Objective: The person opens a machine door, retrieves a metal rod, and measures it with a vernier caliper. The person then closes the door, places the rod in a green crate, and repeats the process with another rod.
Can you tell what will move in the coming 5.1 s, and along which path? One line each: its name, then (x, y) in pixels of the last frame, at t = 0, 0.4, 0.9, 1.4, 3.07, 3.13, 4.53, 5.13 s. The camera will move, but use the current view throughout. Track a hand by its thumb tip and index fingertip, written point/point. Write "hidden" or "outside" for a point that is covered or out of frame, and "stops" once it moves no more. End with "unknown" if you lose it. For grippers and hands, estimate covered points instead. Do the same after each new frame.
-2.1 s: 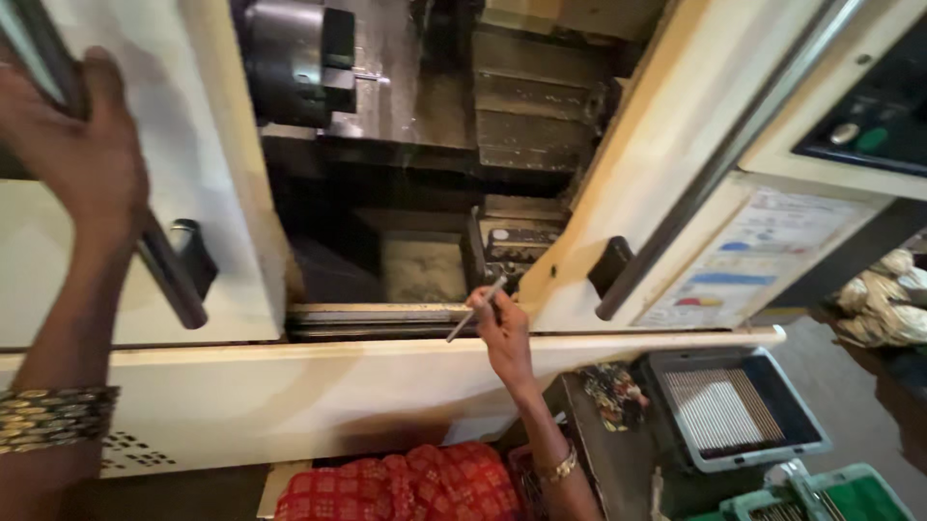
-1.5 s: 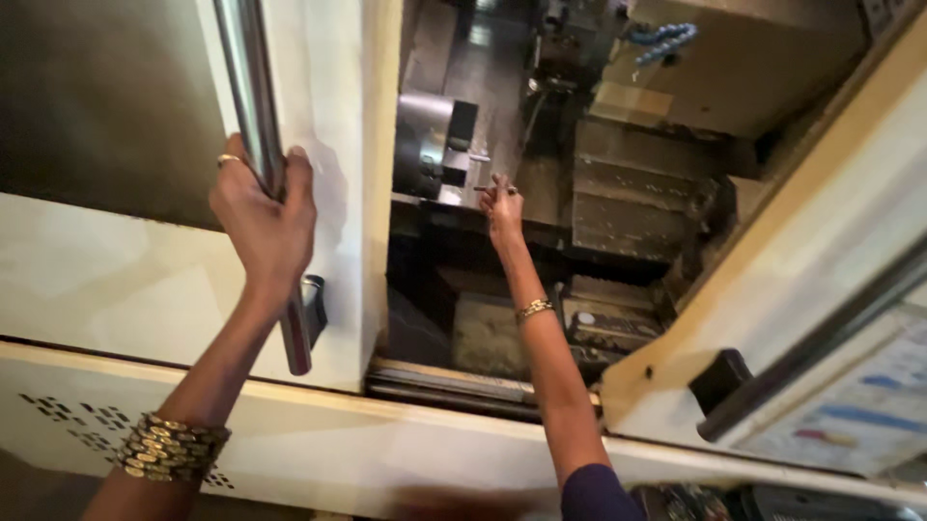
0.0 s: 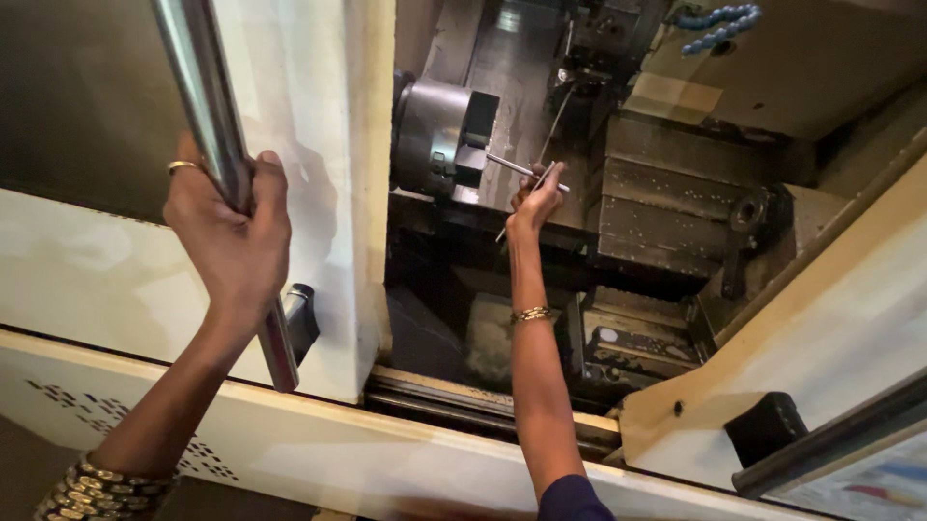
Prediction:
cream sliding machine door with window and bar handle: (188, 195) (186, 196) (180, 201) (174, 202) hidden hidden (582, 294) (557, 301)
thin metal rod: (526, 172) (527, 161) (518, 157) (500, 159) (517, 178) (517, 178) hidden hidden
thin metal rod: (526, 203) (533, 193) (527, 201) (516, 202) outside outside outside outside
right hand: (565, 163)/(536, 169) (554, 147)/(538, 157) (536, 153)/(537, 158) (506, 156)/(511, 163) outside outside outside outside

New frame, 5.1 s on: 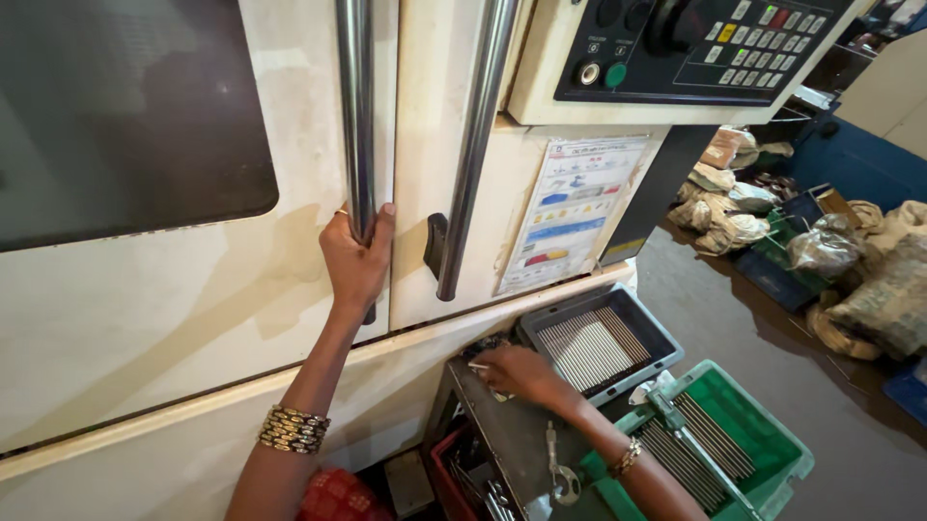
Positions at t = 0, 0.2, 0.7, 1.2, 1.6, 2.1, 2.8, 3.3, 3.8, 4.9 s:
cream sliding machine door with window and bar handle: (203, 210) (202, 213) (211, 255) stops
thin metal rod: (484, 368) (484, 352) (488, 378) (435, 410) (448, 415) (452, 466) (384, 505) (374, 506) outside hidden
dark patterned rag: (488, 355) (488, 355) (488, 355) (493, 356) (452, 419) (470, 435) outside outside (494, 393) (494, 404)
silver micrometer: (558, 469) (558, 469) (558, 469) (558, 469) (558, 469) (558, 469) (558, 469) (558, 469) hidden (545, 492)
left hand: (390, 204)/(372, 233) (389, 207)/(377, 220) (414, 352)/(377, 322) (439, 428)/(454, 436) (443, 449)/(443, 460) (444, 497)/(434, 509) outside/(396, 513) (363, 504)/(383, 491) outside/(245, 499) outside/(454, 514)
right hand: (484, 374)/(477, 359) (485, 368)/(476, 355) (493, 365)/(487, 359) (479, 353)/(480, 348) (478, 398)/(466, 399) (487, 403)/(472, 396) (418, 491)/(422, 516) (399, 511)/outside (515, 415)/(542, 396) (547, 466)/(544, 458)

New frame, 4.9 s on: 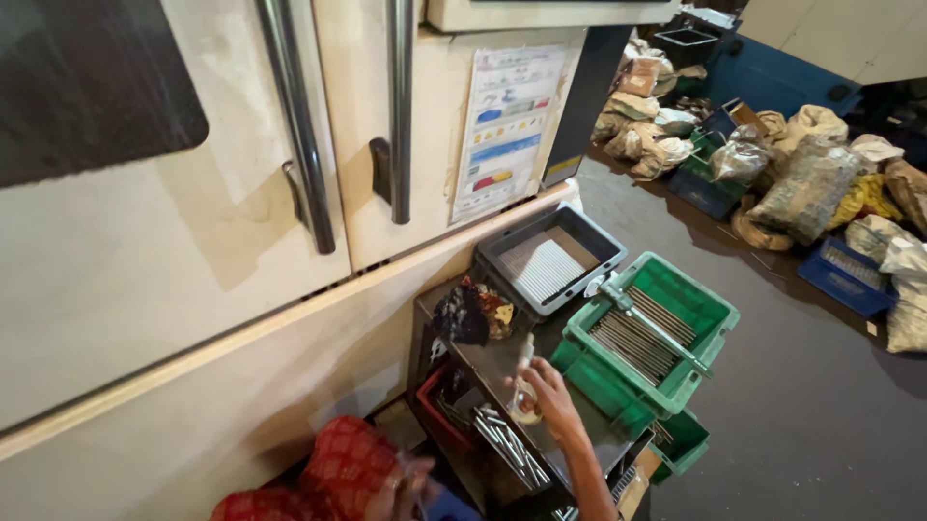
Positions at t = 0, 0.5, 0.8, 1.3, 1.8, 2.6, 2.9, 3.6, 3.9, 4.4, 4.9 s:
thin metal rod: hidden (461, 409) (465, 415) (473, 422) (475, 432) (471, 430) (464, 430) (441, 433) (439, 433) stops
silver micrometer: (524, 384) (467, 372) (468, 378) (477, 384) (478, 396) (471, 394) (460, 393) (436, 395) (433, 394) (432, 393) (425, 394)
left hand: (445, 430)/(446, 411) (457, 418)/(460, 391) (462, 420)/(464, 395) (471, 428)/(474, 402) (470, 434)/(471, 411) (467, 428)/(468, 406) (456, 430)/(456, 404) (435, 430)/(437, 406) (434, 429)/(435, 405) (435, 429)/(433, 405) (428, 429)/(425, 407)
right hand: (524, 366)/(520, 362) (476, 338)/(450, 314) (479, 344)/(454, 318) (487, 351)/(463, 328) (488, 360)/(459, 340) (483, 357)/(457, 341) (468, 359)/(445, 341) (448, 360)/(420, 339) (443, 362)/(417, 341) (441, 358)/(419, 341) (436, 358)/(414, 344)

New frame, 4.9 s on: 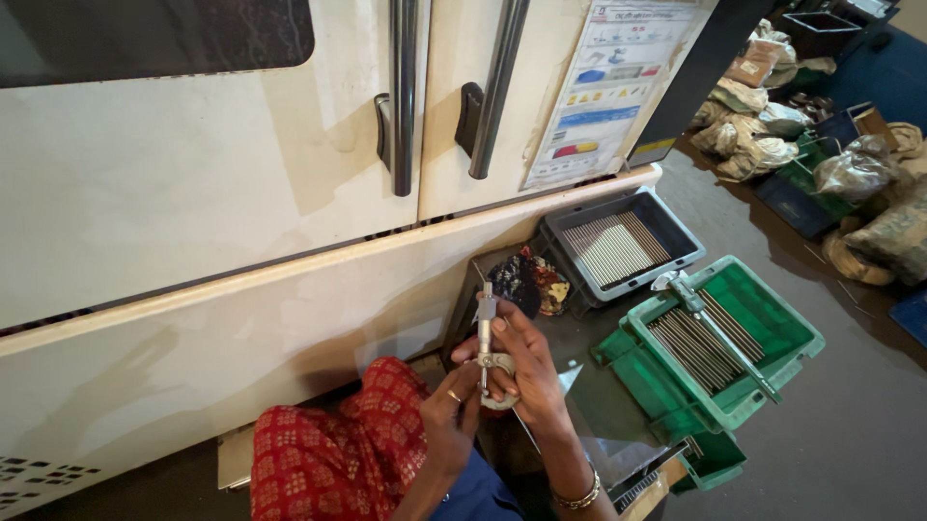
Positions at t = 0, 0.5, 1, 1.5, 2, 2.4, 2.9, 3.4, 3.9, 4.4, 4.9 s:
thin metal rod: (481, 391) (475, 389) (473, 389) (472, 391) (468, 381) (466, 379) (470, 387) (472, 381) (473, 380) (471, 381) (464, 384)
silver micrometer: (487, 353) (482, 352) (480, 353) (479, 354) (480, 355) (481, 356) (477, 352) (477, 344) (477, 344) (477, 345) (469, 348)
left hand: (475, 387)/(477, 365) (470, 386)/(474, 364) (469, 386)/(474, 362) (467, 386)/(473, 360) (468, 386)/(469, 364) (470, 387)/(471, 363) (466, 385)/(467, 362) (470, 380)/(468, 361) (470, 380)/(469, 360) (468, 381)/(467, 359) (457, 379)/(458, 354)
right hand: (502, 320)/(480, 301) (496, 320)/(473, 293) (501, 317)/(471, 292) (493, 323)/(469, 295) (496, 325)/(470, 296) (496, 326)/(470, 298) (488, 322)/(474, 300) (492, 312)/(470, 287) (491, 308)/(467, 288) (491, 312)/(469, 294) (487, 313)/(460, 287)

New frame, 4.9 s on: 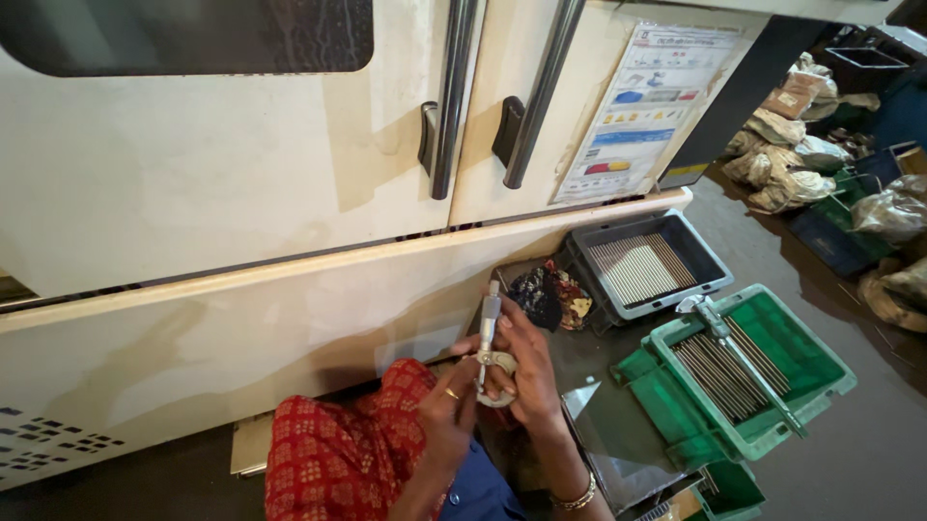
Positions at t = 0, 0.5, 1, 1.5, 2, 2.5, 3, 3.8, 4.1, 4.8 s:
thin metal rod: (478, 388) (431, 381) (421, 383) (420, 380) (420, 378) (422, 379) (435, 382) (460, 380) (477, 378) (517, 387)
silver micrometer: (487, 352) (435, 344) (426, 346) (423, 344) (426, 341) (428, 342) (441, 347) (488, 358) (507, 358) (536, 358)
left hand: (471, 383)/(475, 358) (423, 377)/(425, 355) (414, 375)/(417, 352) (417, 376)/(417, 352) (419, 378)/(419, 351) (423, 379)/(423, 351) (432, 382)/(434, 358) (462, 384)/(472, 360) (480, 386)/(493, 360) (511, 389)/(520, 362)
right hand: (507, 319)/(483, 292) (465, 302)/(427, 279) (478, 299)/(417, 282) (480, 297)/(416, 278) (480, 294)/(419, 278) (477, 295)/(422, 280) (486, 304)/(438, 284) (546, 328)/(481, 308) (565, 332)/(500, 309) (561, 331)/(532, 311)

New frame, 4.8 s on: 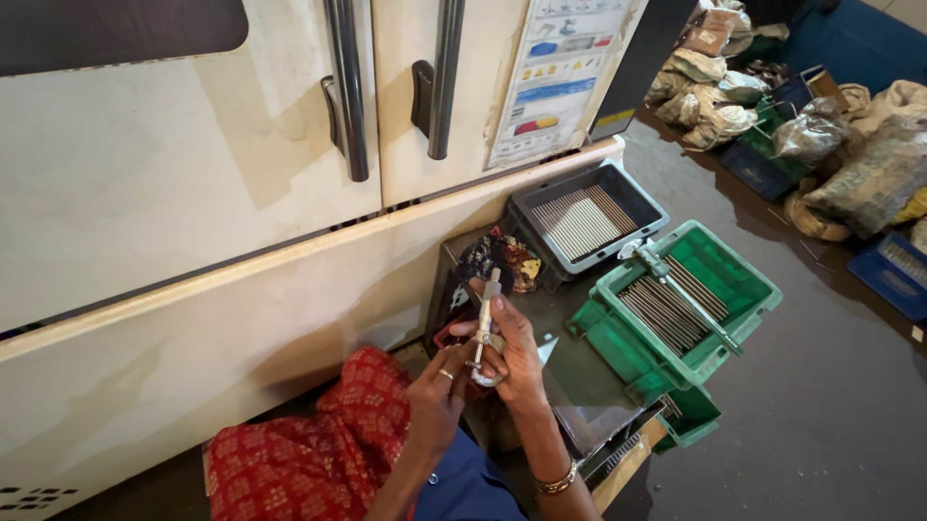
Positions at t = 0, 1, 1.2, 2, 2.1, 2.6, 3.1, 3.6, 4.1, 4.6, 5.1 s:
thin metal rod: (471, 365) (464, 371) (464, 371) (457, 370) (456, 370) (453, 373) (450, 373) (449, 369) (445, 363) stops
silver micrometer: (484, 333) (474, 337) (475, 337) (464, 337) (463, 337) (461, 338) (457, 340) (455, 337) (451, 332) (446, 333) (441, 333)
left hand: (466, 368)/(469, 339) (458, 370)/(462, 351) (459, 371)/(464, 351) (453, 370)/(457, 353) (453, 370)/(456, 352) (451, 372)/(452, 352) (448, 372)/(449, 353) (446, 371)/(449, 350) (445, 368)/(442, 342) (442, 370)/(439, 344) (440, 373)/(436, 347)
right hand: (504, 302)/(475, 286) (529, 299)/(471, 284) (528, 300)/(472, 284) (512, 301)/(464, 283) (508, 302)/(464, 282) (505, 303)/(458, 287) (495, 304)/(455, 286) (458, 310)/(446, 289) (459, 303)/(440, 284) (448, 303)/(429, 285) (444, 303)/(423, 286)

